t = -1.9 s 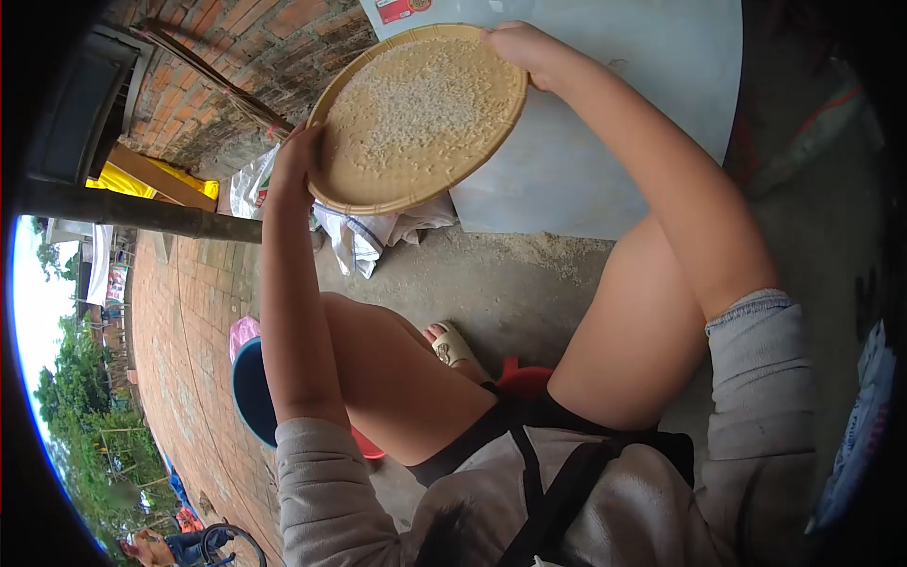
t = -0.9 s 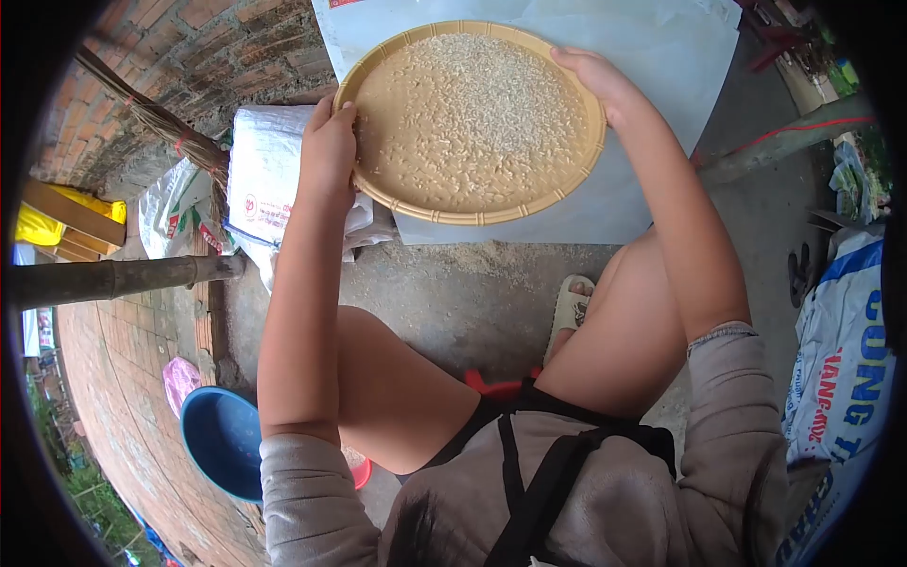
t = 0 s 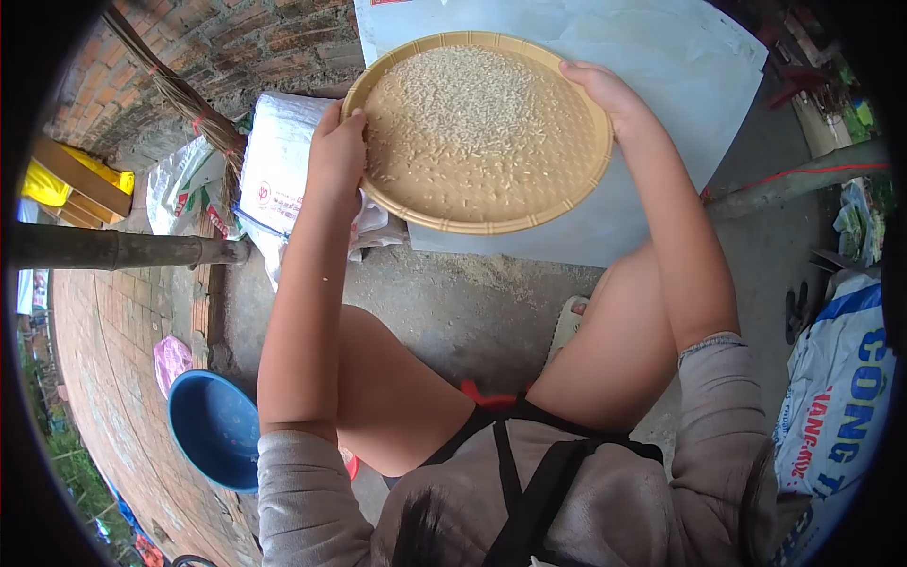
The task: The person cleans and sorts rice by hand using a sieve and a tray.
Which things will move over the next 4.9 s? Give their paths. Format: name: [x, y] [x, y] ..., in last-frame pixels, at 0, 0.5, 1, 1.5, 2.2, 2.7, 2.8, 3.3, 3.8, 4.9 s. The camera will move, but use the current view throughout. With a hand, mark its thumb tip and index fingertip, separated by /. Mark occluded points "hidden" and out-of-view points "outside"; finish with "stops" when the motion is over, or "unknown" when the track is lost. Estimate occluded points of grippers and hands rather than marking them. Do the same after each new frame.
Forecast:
round woven bamboo tray: [478, 132] [400, 153] [462, 131] [461, 131] [458, 126] [404, 143] [449, 124] [380, 153] [437, 128] [330, 175]
left hand: [355, 112]/[364, 103] [300, 126]/[317, 117] [335, 118]/[343, 108] [334, 124]/[339, 110] [329, 126]/[333, 113] [293, 136]/[303, 122] [315, 131]/[318, 115] [274, 145]/[287, 129] [305, 134]/[309, 123] [224, 177]/[234, 159]
right hand: [564, 65]/[547, 74] [526, 75]/[513, 80] [549, 66]/[532, 73] [553, 57]/[539, 65] [537, 59]/[525, 63] [509, 68]/[504, 70] [529, 52]/[517, 57] [498, 76]/[497, 73] [517, 56]/[506, 61] [441, 80]/[436, 82]

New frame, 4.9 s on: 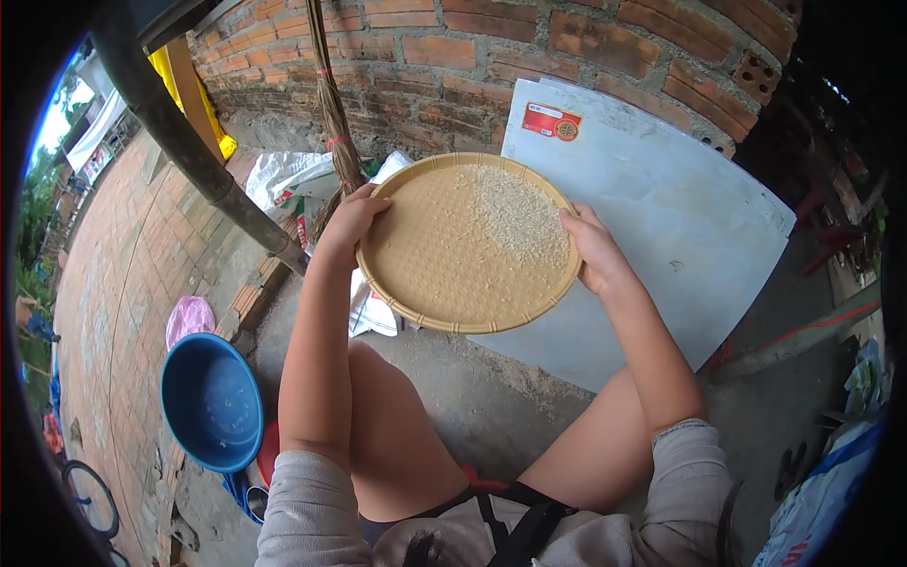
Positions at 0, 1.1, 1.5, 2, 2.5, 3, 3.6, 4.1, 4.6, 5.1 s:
round woven bamboo tray: [469, 242] outside outside outside outside outside [236, 504] [241, 457] [272, 564] [268, 524]
right hand: [565, 210]/[558, 210] [165, 527]/[170, 530] outside [218, 563]/[217, 561] [202, 489]/[206, 495] [191, 516]/[191, 516] [214, 371]/[208, 390] [237, 322]/[222, 340] [246, 488]/[232, 486] [272, 445]/[256, 434]

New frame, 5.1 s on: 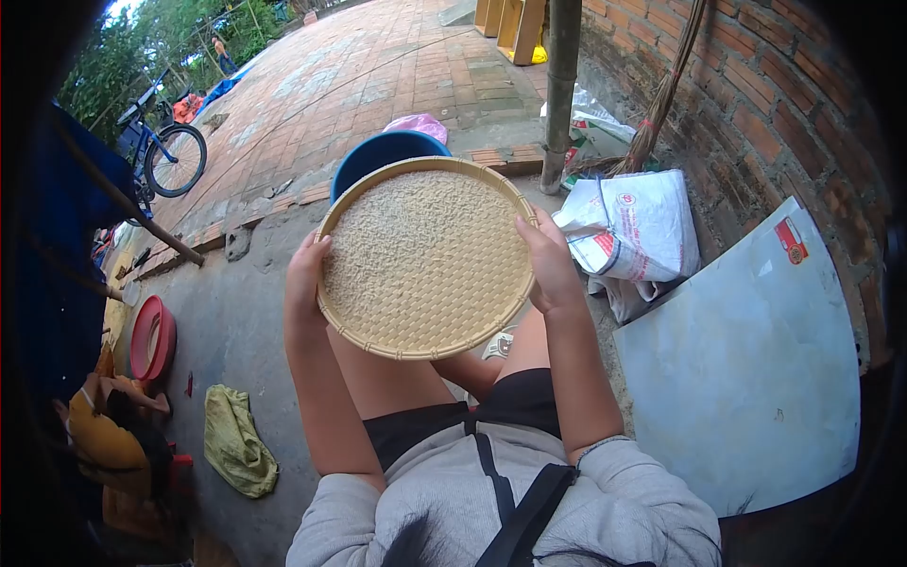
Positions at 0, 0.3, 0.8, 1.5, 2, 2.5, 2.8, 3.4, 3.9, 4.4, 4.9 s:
round woven bamboo tray: [427, 258] [490, 250] [496, 256] [423, 267] [378, 281] [395, 280] [428, 279] [347, 315] [344, 298] [758, 355] [768, 422]
left hand: [335, 242]/[349, 226] [396, 234]/[402, 218] [407, 239]/[411, 224] [333, 255]/[344, 237] [295, 273]/[306, 259] [316, 276]/[326, 260] [340, 280]/[343, 263] [261, 321]/[269, 300] [241, 288]/[258, 265] [734, 236]/[741, 222] [778, 305]/[785, 307]
right hand: [525, 214]/[509, 201] [580, 207]/[562, 197] [581, 219]/[566, 207] [508, 233]/[501, 217] [461, 235]/[455, 222] [474, 233]/[465, 220] [507, 230]/[490, 225] [425, 251]/[412, 242] [458, 214]/[444, 215] [833, 403]/[823, 396] [813, 486]/[809, 479]

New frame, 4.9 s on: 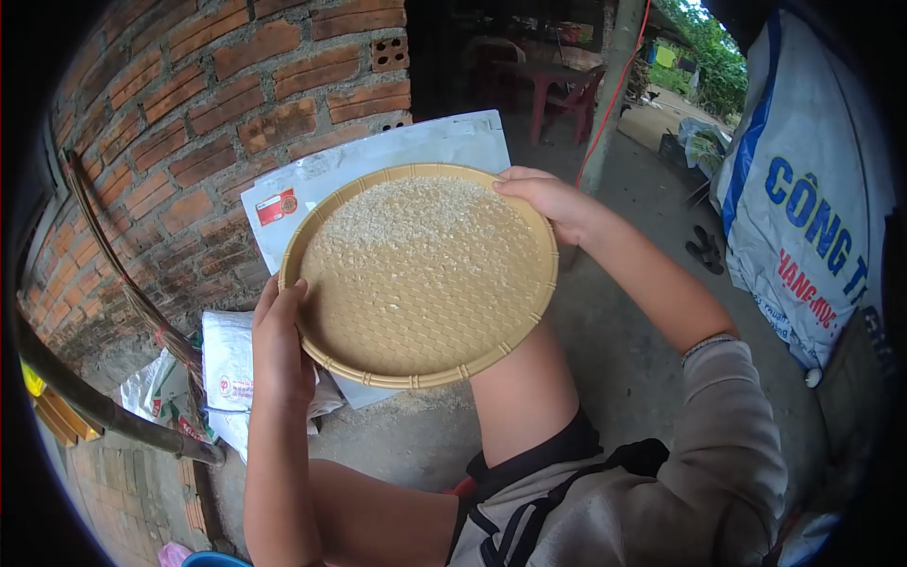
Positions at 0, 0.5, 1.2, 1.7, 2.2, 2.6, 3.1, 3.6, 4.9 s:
round woven bamboo tray: [419, 275] [203, 325] outside outside outside outside outside outside [316, 533]
left hand: [298, 283]/[306, 264] [136, 405]/[138, 388] unknown
right hand: [495, 185]/[488, 191] [219, 216]/[222, 230] outside unknown

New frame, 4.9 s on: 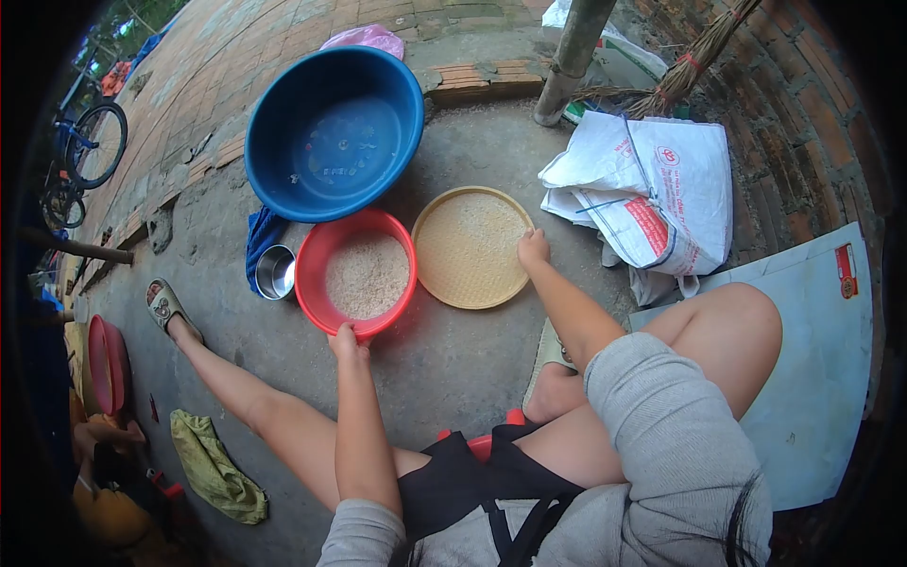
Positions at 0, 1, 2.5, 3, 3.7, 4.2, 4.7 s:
round woven bamboo tray: [473, 247] [393, 275] stops
blue plastic basin: [335, 133] [277, 159] hidden [140, 410] [230, 524] stops
red plastic bowl of rice: [356, 274] [248, 299] stops
white woven sack with red print: [645, 191] [645, 191] [645, 191] [645, 191] [645, 191] [648, 192] [663, 194]
left hand: [353, 321]/[338, 312] [289, 306]/[302, 300] unknown
right hand: [530, 228]/[534, 236] [377, 177]/[383, 175] [101, 271]/[154, 254] [293, 293]/[314, 278] [298, 243]/[319, 239] [620, 197]/[619, 137] [673, 205]/[676, 207]

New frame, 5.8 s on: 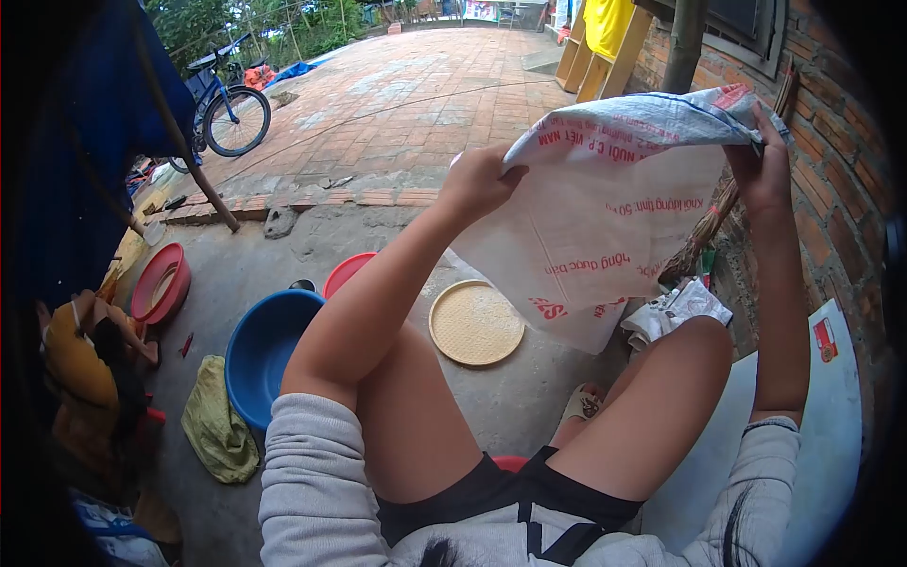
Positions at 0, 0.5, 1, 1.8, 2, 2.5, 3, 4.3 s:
white woven sack with red print: [602, 206] [528, 263] [546, 91] [631, 157] [647, 172] [601, 332] [600, 331] [568, 346]
left hand: [522, 172]/[519, 162] [417, 253]/[410, 242] outside unknown
right hand: [754, 106]/[738, 101] [699, 188]/[686, 192] unknown

